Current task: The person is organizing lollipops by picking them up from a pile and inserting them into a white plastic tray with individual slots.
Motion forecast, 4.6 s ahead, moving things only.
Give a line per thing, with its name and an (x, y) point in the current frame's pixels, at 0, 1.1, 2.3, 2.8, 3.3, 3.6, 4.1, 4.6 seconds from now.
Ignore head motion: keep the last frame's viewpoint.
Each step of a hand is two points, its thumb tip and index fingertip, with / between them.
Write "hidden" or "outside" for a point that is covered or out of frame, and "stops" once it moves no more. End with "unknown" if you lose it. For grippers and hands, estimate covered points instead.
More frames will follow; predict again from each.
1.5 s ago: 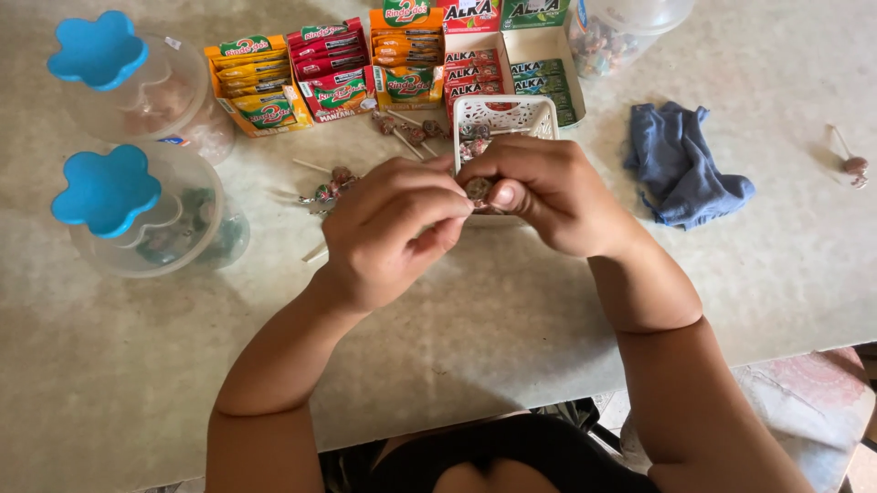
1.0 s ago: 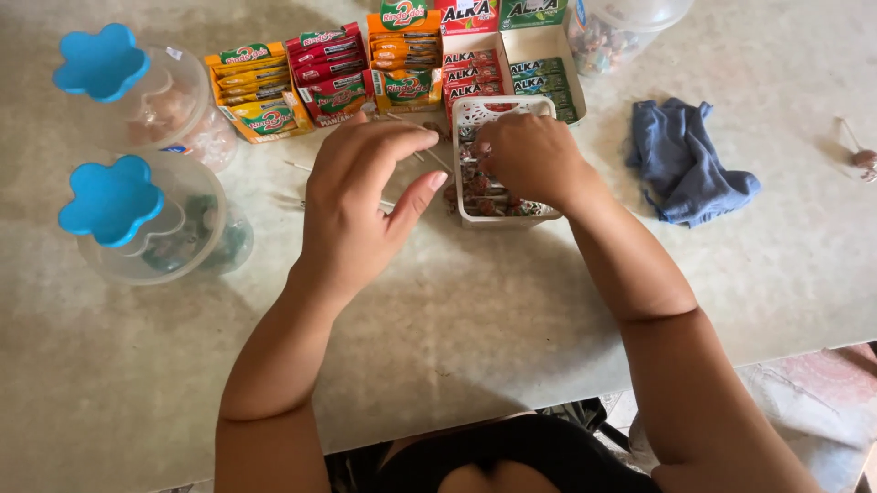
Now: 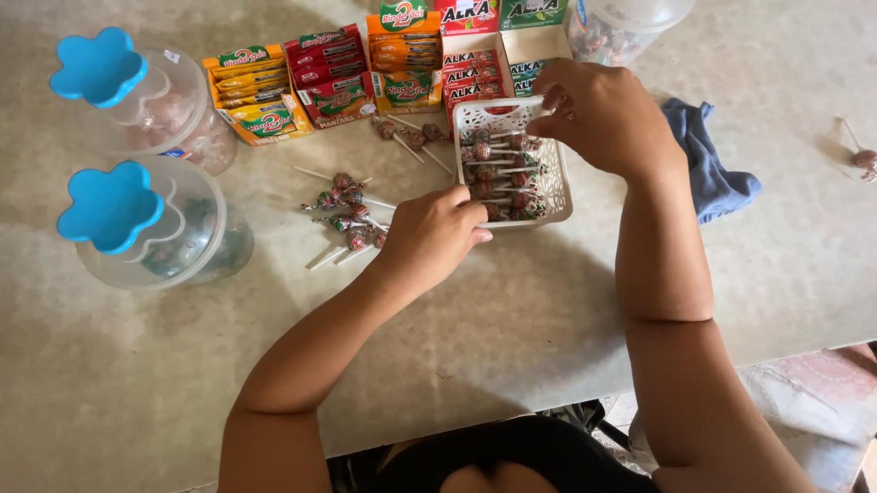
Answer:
red wrapped lollipop: (385, 129) hidden (466, 200) (461, 175) (465, 195) (464, 178) (485, 186) hidden
left hand: (486, 235)/(467, 230) (388, 139)/(402, 137) (431, 144)/(471, 186) (482, 199)/(458, 163) (462, 178)/(471, 146) (478, 196)/(439, 144) (516, 185)/(501, 128) (503, 173)/(489, 178)
right hand: (534, 129)/(541, 94) (514, 176)/(512, 135) (480, 186)/(481, 195) (473, 162)/(490, 145) (467, 181)/(491, 167) (472, 170)/(487, 158) (493, 195)/(501, 161) (526, 185)/(526, 175)

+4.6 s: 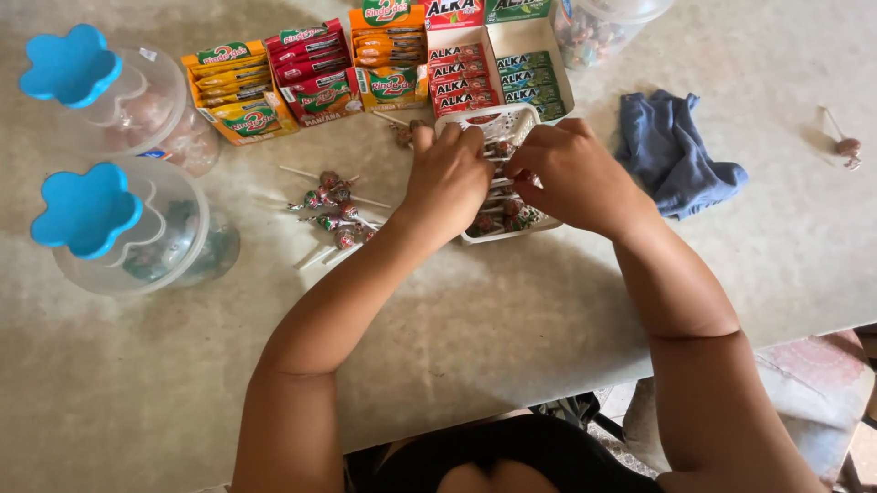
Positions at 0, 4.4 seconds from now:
right hand: (515, 184)/(515, 174) (432, 234)/(430, 198)

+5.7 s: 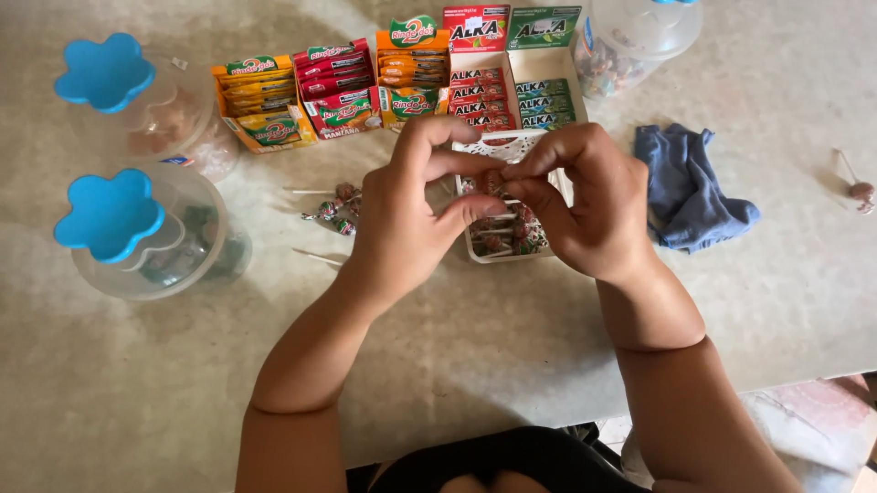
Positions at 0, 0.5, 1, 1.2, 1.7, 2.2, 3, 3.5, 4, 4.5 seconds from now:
red wrapped lollipop: (492, 182) (497, 184) (482, 220) (482, 225) hidden hidden hidden hidden hidden hidden
red and green wrapped lollipop: hidden hidden (363, 222) (363, 222) (376, 215) (392, 206) (543, 209) (521, 233) (512, 206) (517, 217)
left hand: (507, 201)/(475, 147) (497, 208)/(483, 145) (386, 226)/(354, 162) (358, 242)/(346, 189) (341, 232)/(347, 224) (401, 225)/(392, 197) (533, 226)/(525, 209) (514, 204)/(528, 249) (518, 208)/(515, 188) (512, 221)/(512, 164)
right hand: (513, 175)/(537, 171) (501, 200)/(506, 164) (490, 221)/(482, 210) (483, 227)/(480, 215) (488, 228)/(489, 185) (526, 213)/(528, 167) (562, 192)/(559, 192) (548, 209)/(535, 221) (531, 187)/(532, 188) (530, 197)/(533, 207)

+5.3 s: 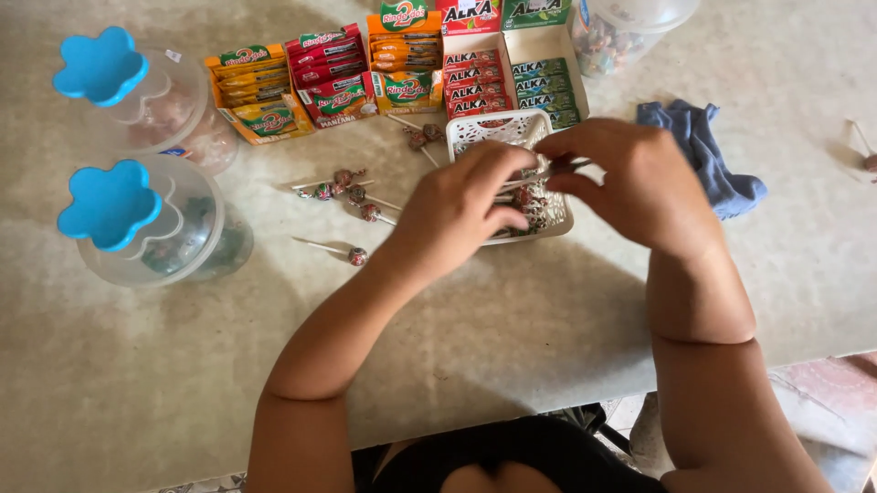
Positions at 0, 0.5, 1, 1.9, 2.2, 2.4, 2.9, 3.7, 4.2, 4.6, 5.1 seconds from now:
red and green wrapped lollipop: (559, 167) (524, 199) hidden hidden hidden hidden hidden hidden hidden hidden hidden
red-brown wrapped lollipop: (356, 194) (356, 194) (356, 194) hidden hidden hidden (468, 151) (447, 189) (433, 185) (444, 187) (452, 178)
left hand: (519, 208)/(527, 163) (494, 180)/(486, 199) (480, 174)/(472, 197) (378, 164)/(378, 158) (354, 203)/(356, 183) (353, 192)/(361, 186) (438, 137)/(430, 135) (443, 159)/(467, 212) (449, 210)/(435, 174) (462, 202)/(444, 149) (464, 184)/(432, 177)
right hand: (545, 188)/(542, 155) (536, 214)/(541, 208) (523, 214)/(527, 191) (533, 183)/(543, 142) (518, 211)/(525, 161) (509, 211)/(514, 157) (471, 182)/(469, 107) (457, 174)/(461, 176) (450, 183)/(454, 183) (462, 182)/(460, 183) (469, 172)/(468, 167)

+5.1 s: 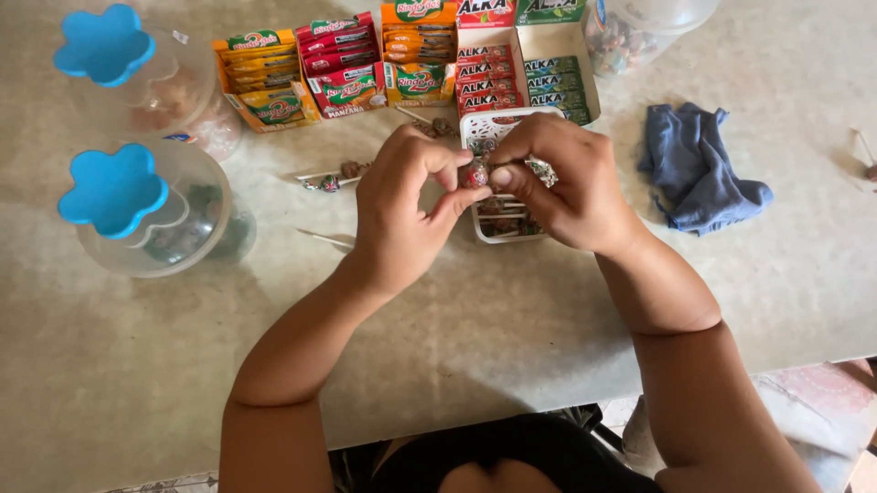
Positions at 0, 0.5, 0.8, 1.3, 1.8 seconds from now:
red-brown wrapped lollipop: (474, 175) (499, 188) (500, 218) (498, 221) hidden
left hand: (486, 182)/(455, 174) (516, 187)/(476, 191) (450, 170)/(414, 153) (423, 151)/(394, 146) (337, 175)/(356, 173)
right hand: (492, 170)/(490, 165) (495, 202)/(491, 170) (506, 222)/(499, 215) (507, 221)/(497, 220) (532, 186)/(536, 156)

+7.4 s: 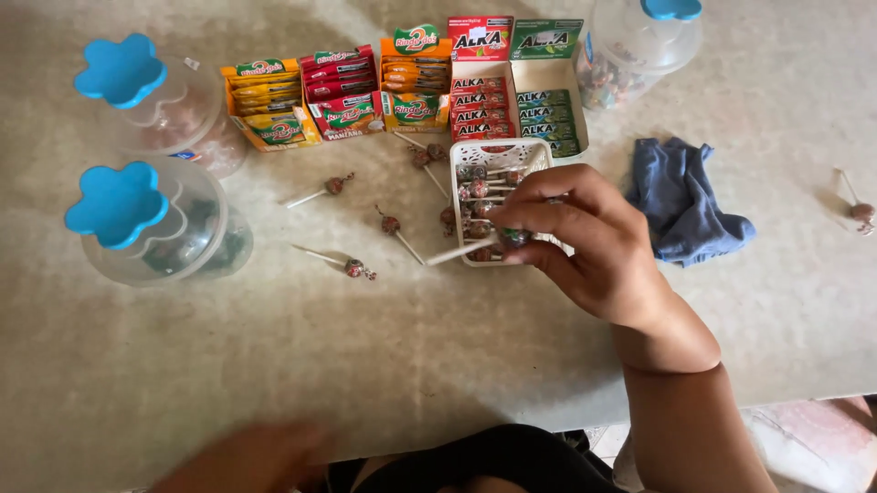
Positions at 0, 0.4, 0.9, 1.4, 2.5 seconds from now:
green wrapped lollipop: (514, 236) (498, 246) (491, 212) (502, 222) (491, 154)
right hand: (508, 242)/(504, 211) (531, 236)/(522, 241) (521, 197)/(516, 210) (517, 202)/(519, 207) (498, 161)/(483, 146)

